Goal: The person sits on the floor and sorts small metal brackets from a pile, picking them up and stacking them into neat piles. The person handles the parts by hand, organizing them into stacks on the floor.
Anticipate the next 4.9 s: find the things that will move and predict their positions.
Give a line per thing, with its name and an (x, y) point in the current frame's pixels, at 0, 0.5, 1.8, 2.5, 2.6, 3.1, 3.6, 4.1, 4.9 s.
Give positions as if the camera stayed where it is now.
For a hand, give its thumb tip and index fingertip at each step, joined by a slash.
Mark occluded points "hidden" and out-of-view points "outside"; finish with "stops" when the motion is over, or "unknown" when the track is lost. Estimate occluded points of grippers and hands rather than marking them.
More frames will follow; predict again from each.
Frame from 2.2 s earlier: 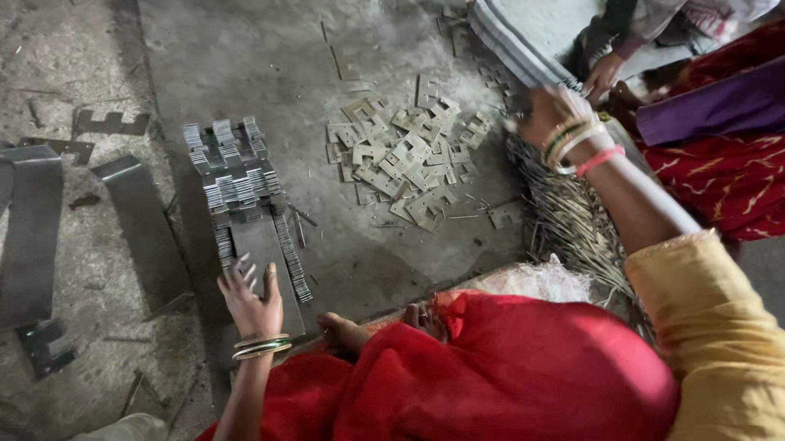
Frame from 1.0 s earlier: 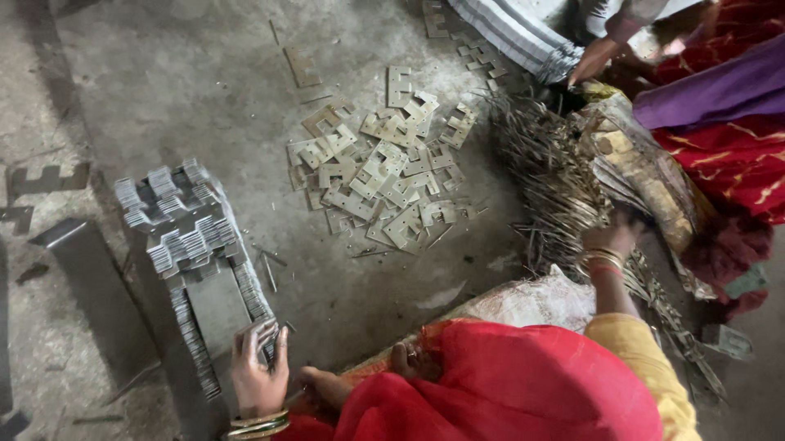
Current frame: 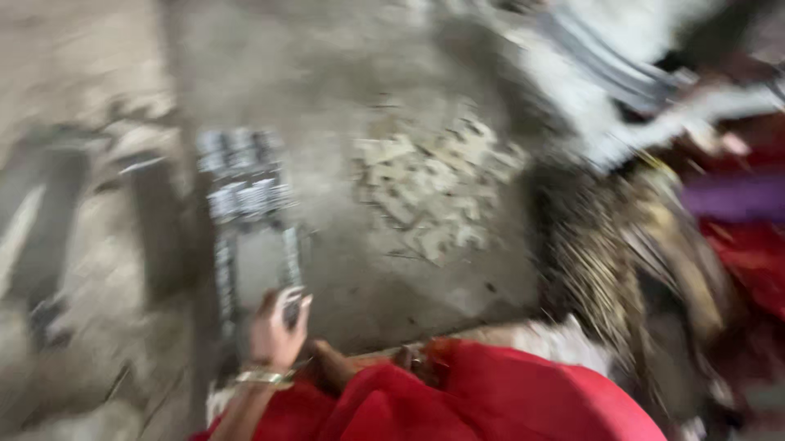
dried palm-leaf broom: (595, 263) (497, 127) hidden hidden hidden hidden hidden hidden hidden
long wire tongs: hidden hidden (565, 207) (579, 183) (589, 183) (570, 209) (541, 154) (491, 161) (501, 95)
left hand: (305, 300)/(298, 291) (304, 323)/(294, 314) (327, 335)/(319, 333) (328, 329)/(323, 323) (330, 329)/(325, 323) (337, 326)/(333, 319) (389, 326)/(386, 318) (408, 309)/(404, 305) (396, 321)/(391, 317)
right hand: (585, 312)/(609, 299) (508, 224)/(517, 187) (554, 246)/(572, 251) (559, 197)/(572, 192) (570, 195)/(581, 192) (547, 227)/(561, 222) (527, 166)/(533, 161) (496, 191)/(506, 179) (490, 99)/(496, 112)

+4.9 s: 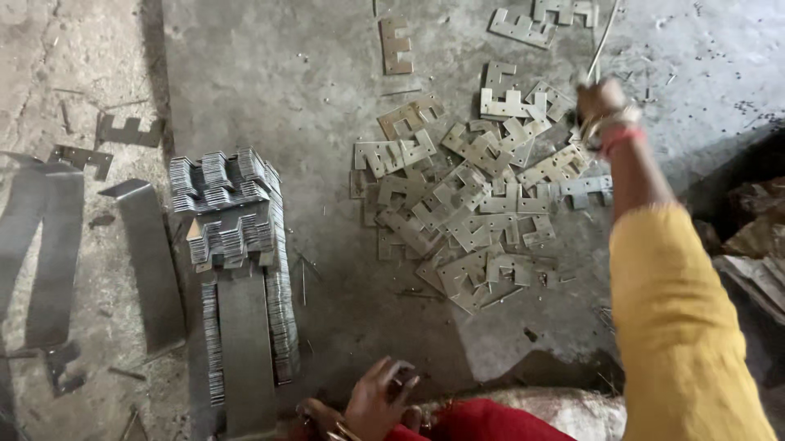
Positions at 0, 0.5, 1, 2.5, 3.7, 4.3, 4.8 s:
long wire tongs: (596, 67) (531, 203) (508, 211) stops
flat metal strip with bent end: (245, 328) (245, 328) (245, 328) (276, 303) (341, 260) (346, 269) (350, 266)
large stack of E-shaped plates: (218, 180) (218, 180) (218, 180) (209, 174) (309, 141) (303, 158) (306, 160)
short stack of E-shaped plates: (229, 239) (229, 239) (229, 239) (232, 223) (325, 190) (330, 195) (327, 178)
left hand: (412, 379)/(407, 370) (401, 408)/(394, 385) outside/(253, 423) (299, 430)/(305, 406) (356, 357)/(363, 344) (371, 374)/(367, 359) (379, 363)/(379, 354)
right hand: (578, 79)/(585, 95) (538, 284)/(536, 258) (519, 338)/(517, 297) (261, 249)/(264, 235) (350, 229)/(369, 193) (334, 209)/(321, 172) (339, 190)/(322, 148)

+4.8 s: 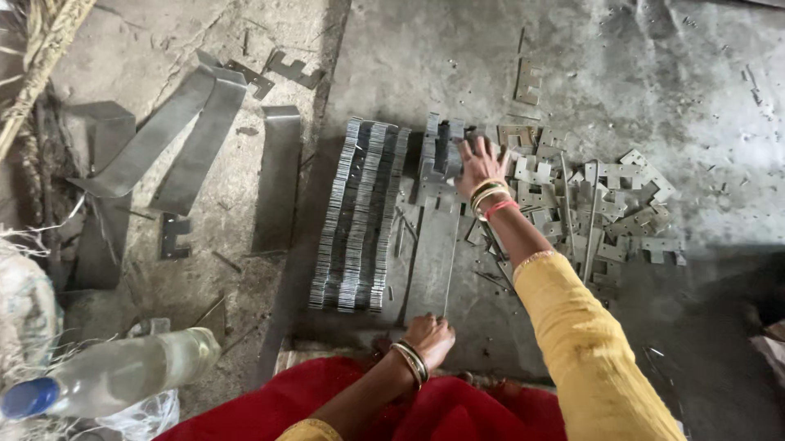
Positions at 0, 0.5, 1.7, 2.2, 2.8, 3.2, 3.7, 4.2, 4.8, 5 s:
flat metal strip with bent end: (434, 251) (433, 261) (454, 265) stops
large stack of E-shaped plates: (451, 142) (452, 152) (482, 180) stops
short stack of E-shaped plates: (446, 167) (449, 180) (456, 181) (456, 181) (456, 181) hidden hidden hidden hidden hidden
left hand: (442, 345)/(442, 338) (443, 366)/(438, 367) (439, 367)/(445, 344) (481, 424)/(482, 413) (528, 422)/(528, 412) outside/(553, 434) (534, 425)/(522, 414) (525, 428)/(520, 419) (524, 440)/(524, 416) (433, 429)/(425, 381)
right hand: (457, 179)/(459, 139) (444, 230)/(441, 201) (559, 264)/(557, 246) outside/(570, 420) outside outside outside outside outside outside/(527, 414)

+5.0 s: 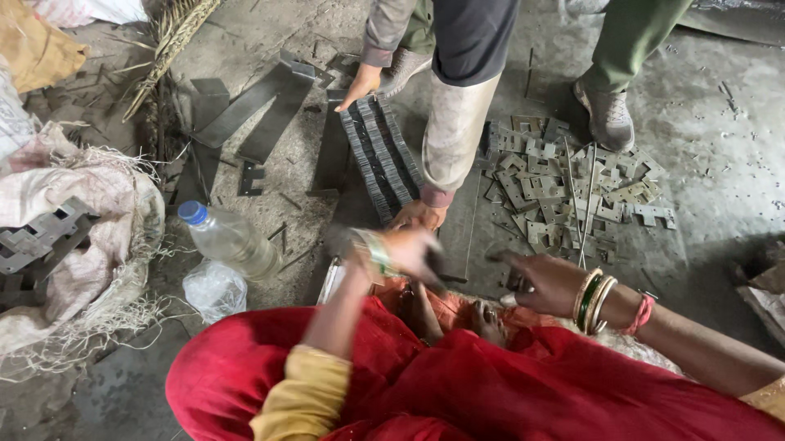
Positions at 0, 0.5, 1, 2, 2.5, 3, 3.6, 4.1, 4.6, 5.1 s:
long wire tongs: (580, 217) (580, 217) (580, 217) (580, 217) (580, 217) (580, 217) (580, 217) (591, 234) (611, 204) (577, 139)
flat metal strip with bent end: (461, 220) (461, 220) (461, 220) (456, 209) (435, 200) (383, 236) (384, 223) (402, 194) (420, 178) (420, 178)
large stack of E-shaped plates: (489, 140) (489, 140) (489, 140) (470, 141) (467, 145) (422, 176) (411, 155) (416, 127) (434, 110) (434, 110)
short stack of E-shaped plates: hidden hidden hidden (468, 162) (460, 163) (415, 195) (403, 173) (412, 146) (430, 127) (430, 127)
left hand: (433, 281)/(429, 262) (367, 256)/(388, 211) (686, 374)/(732, 365) (451, 282)/(459, 273) (405, 250)/(404, 250) (350, 298)/(355, 289) (368, 295)/(372, 287) (401, 269)/(398, 250) (462, 227)/(452, 225) (501, 252)/(493, 256)
right hand: (514, 307)/(498, 256) (515, 311)/(488, 269) (517, 319)/(501, 287) (521, 317)/(507, 286) (513, 307)/(503, 278) (494, 301)/(472, 271) (500, 303)/(479, 271) (582, 288)/(595, 284) (609, 243)/(615, 240) (582, 159)/(585, 155)

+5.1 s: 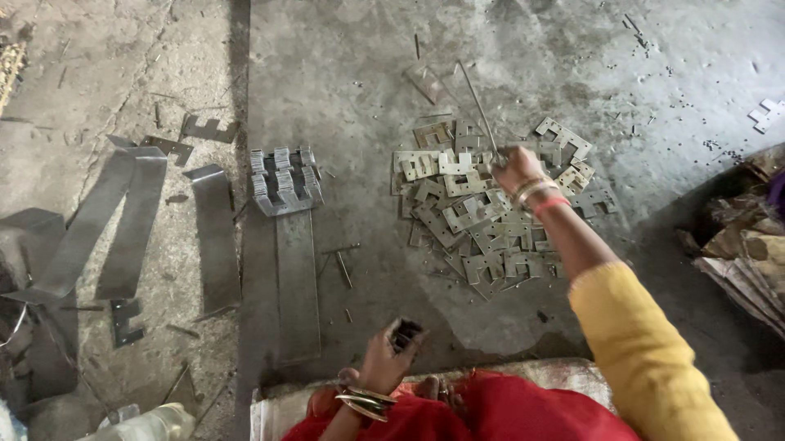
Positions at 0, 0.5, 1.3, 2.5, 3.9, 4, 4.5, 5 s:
long wire tongs: (486, 135) (531, 238) (568, 233) (573, 317) (600, 270) (591, 262) stops
left hand: (423, 336)/(417, 335) (418, 347)/(411, 350) (417, 353)/(411, 353) (423, 360)/(413, 358) (413, 328)/(413, 333) (406, 307)/(409, 315) (414, 293)/(417, 301) (423, 294)/(429, 301)
right hand: (495, 167)/(498, 157) (549, 284)/(558, 260) (557, 274)/(567, 258) (574, 382)/(592, 354) (592, 342)/(606, 311) (591, 342)/(599, 306) (477, 264)/(461, 242) (480, 277)/(480, 248)

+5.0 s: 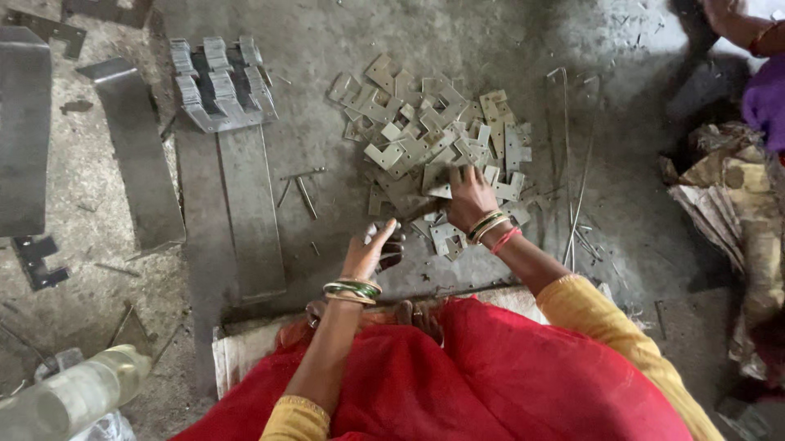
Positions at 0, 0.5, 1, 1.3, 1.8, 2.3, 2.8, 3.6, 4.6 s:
small bunch of E-shaped plates: (411, 208) (392, 233) (378, 223) (376, 220) (359, 220) (354, 219) (353, 229) (360, 227) (345, 228)
left hand: (391, 221)/(396, 228) (378, 205)/(399, 215) (376, 215)/(373, 207) (364, 207)/(362, 200) (325, 204)/(359, 200) (315, 203)/(357, 191) (314, 202)/(361, 199) (321, 206)/(370, 207) (313, 209)/(355, 203)
right hand: (451, 200)/(454, 168) (476, 186)/(466, 156) (453, 193)/(433, 165) (439, 194)/(424, 176) (429, 170)/(408, 152) (437, 204)/(426, 175) (411, 216)/(406, 185) (453, 158)/(437, 151) (413, 207)/(417, 187)

